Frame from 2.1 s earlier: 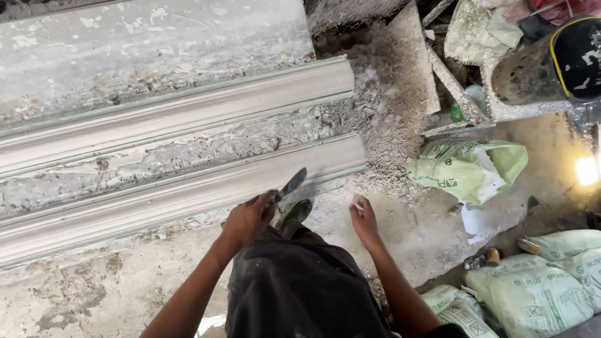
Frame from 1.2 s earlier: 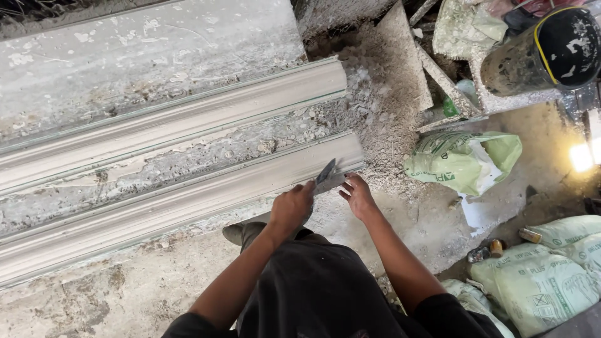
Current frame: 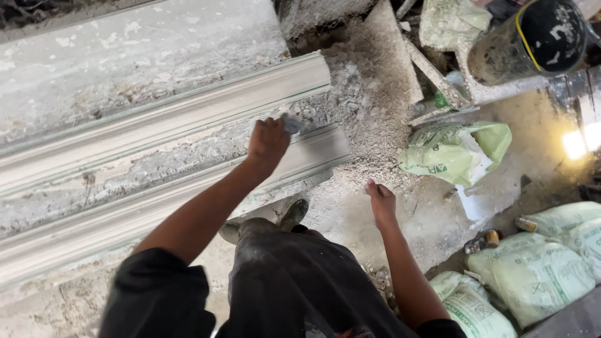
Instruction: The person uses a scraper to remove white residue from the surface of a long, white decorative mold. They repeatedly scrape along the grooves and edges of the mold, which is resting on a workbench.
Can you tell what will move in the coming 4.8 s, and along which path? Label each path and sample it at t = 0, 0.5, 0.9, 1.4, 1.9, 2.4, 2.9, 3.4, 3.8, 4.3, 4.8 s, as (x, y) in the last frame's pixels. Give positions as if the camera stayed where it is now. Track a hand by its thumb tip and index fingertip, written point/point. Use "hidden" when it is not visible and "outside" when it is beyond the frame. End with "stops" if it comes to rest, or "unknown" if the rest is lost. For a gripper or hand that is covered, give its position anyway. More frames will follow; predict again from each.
metal scraper with dark handle: (287, 125) (156, 254) outside outside outside outside outside outside outside outside outside
left hand: (277, 143)/(280, 135) (178, 273)/(154, 263) outside outside outside outside outside outside outside outside outside
right hand: (370, 183)/(366, 183) (283, 181)/(282, 174) (133, 284)/(133, 278) outside outside outside outside outside outside outside outside

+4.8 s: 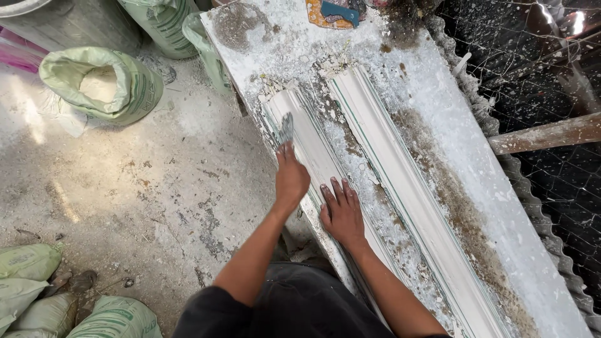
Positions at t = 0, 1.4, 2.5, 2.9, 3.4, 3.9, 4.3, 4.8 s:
metal scraper with dark handle: (286, 135) (242, 177) (274, 148) (278, 133) (286, 141) (315, 189) (348, 226) (381, 259)
left hand: (298, 165)/(287, 143) (247, 189)/(235, 178) (254, 143)/(266, 142) (257, 124)/(266, 128) (263, 134)/(272, 137) (291, 183)/(300, 186) (327, 222)/(332, 223) (367, 257)/(367, 256)
right hand: (324, 206)/(323, 186) (323, 205)/(322, 184) (326, 267)/(347, 263) (330, 264)/(355, 271) (331, 264)/(355, 270) (333, 268)/(355, 272) (335, 279)/(352, 284) (335, 309)/(344, 314)

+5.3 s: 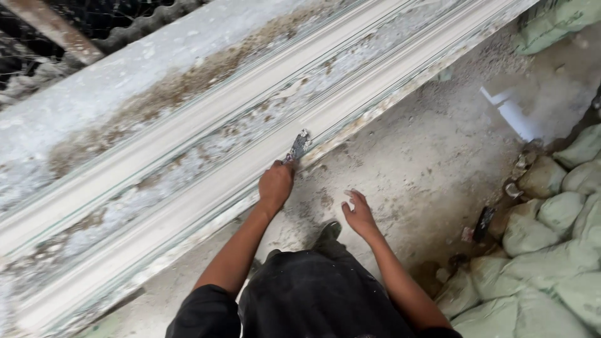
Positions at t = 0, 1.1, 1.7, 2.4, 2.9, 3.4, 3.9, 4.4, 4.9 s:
metal scraper with dark handle: (296, 151) outside outside outside outside outside outside outside outside
left hand: (290, 168)/(292, 167) (481, 9)/(471, 21) outside outside outside outside outside outside outside
right hand: (344, 203)/(346, 191) (514, 57)/(512, 49) (564, 12)/(556, 12) outside outside outside outside outside outside

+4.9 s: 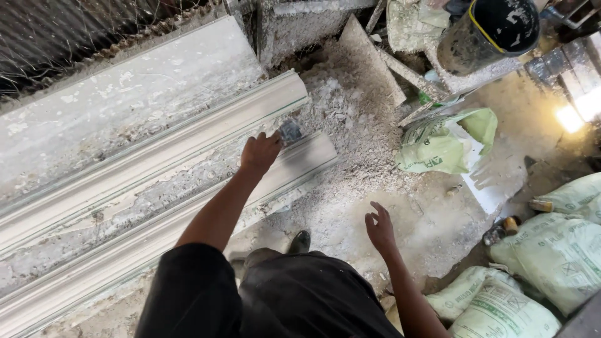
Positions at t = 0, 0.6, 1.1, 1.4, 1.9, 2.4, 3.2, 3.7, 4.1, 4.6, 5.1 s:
metal scraper with dark handle: (285, 133) (183, 279) outside outside outside outside outside outside outside outside outside
left hand: (272, 148)/(278, 141) (197, 296)/(173, 284) outside outside outside outside outside outside outside outside outside
right hand: (366, 214)/(372, 200) (299, 238)/(298, 234) (192, 319)/(189, 309) outside outside outside outside outside outside outside outside

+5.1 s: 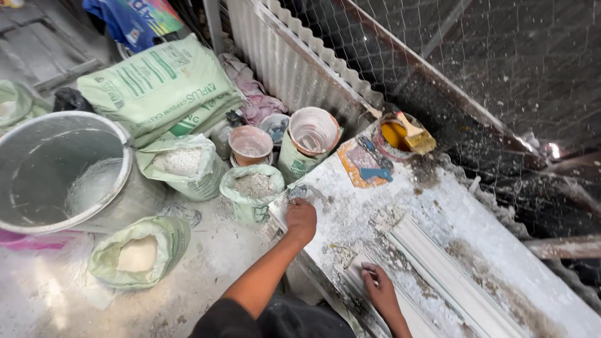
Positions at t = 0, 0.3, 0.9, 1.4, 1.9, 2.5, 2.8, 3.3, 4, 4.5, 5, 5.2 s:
metal scraper with dark handle: (298, 195) (290, 188) (337, 262) (349, 292) (348, 284) (351, 287) (357, 288) (358, 281) (362, 275) (374, 272) (377, 264) (370, 265)
left hand: (302, 214)/(292, 200) (290, 206)/(296, 196) (328, 282)/(324, 264) (334, 307)/(335, 297) (336, 296)/(335, 288) (337, 304)/(336, 291) (349, 304)/(347, 298) (345, 294)/(344, 291) (351, 282)/(347, 277) (363, 281)/(361, 283) (370, 262)/(368, 262) (365, 271)/(362, 267)
right hand: (363, 274)/(363, 267) (363, 278)/(363, 271) (379, 297)/(385, 287) (365, 293)/(380, 273) (361, 292)/(370, 269) (369, 288)/(370, 289) (371, 287)/(374, 289) (379, 284)/(380, 280) (385, 291)/(386, 280) (383, 294)/(387, 281) stops

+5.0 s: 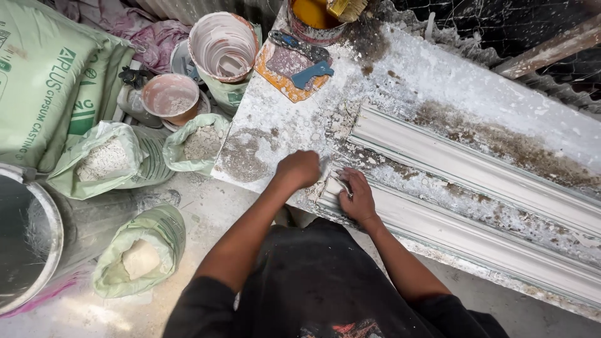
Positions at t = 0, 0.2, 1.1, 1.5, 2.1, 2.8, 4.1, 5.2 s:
metal scraper with dark handle: (322, 167) (314, 174) (293, 175) (288, 210) (290, 202) (294, 193) (304, 168) (319, 168)
left hand: (314, 171)/(313, 170) (310, 184)/(309, 179) (286, 195)/(283, 182) (272, 234)/(284, 217) (279, 223)/(289, 208) (285, 211)/(291, 199) (294, 182)/(301, 175) (307, 184)/(305, 178)

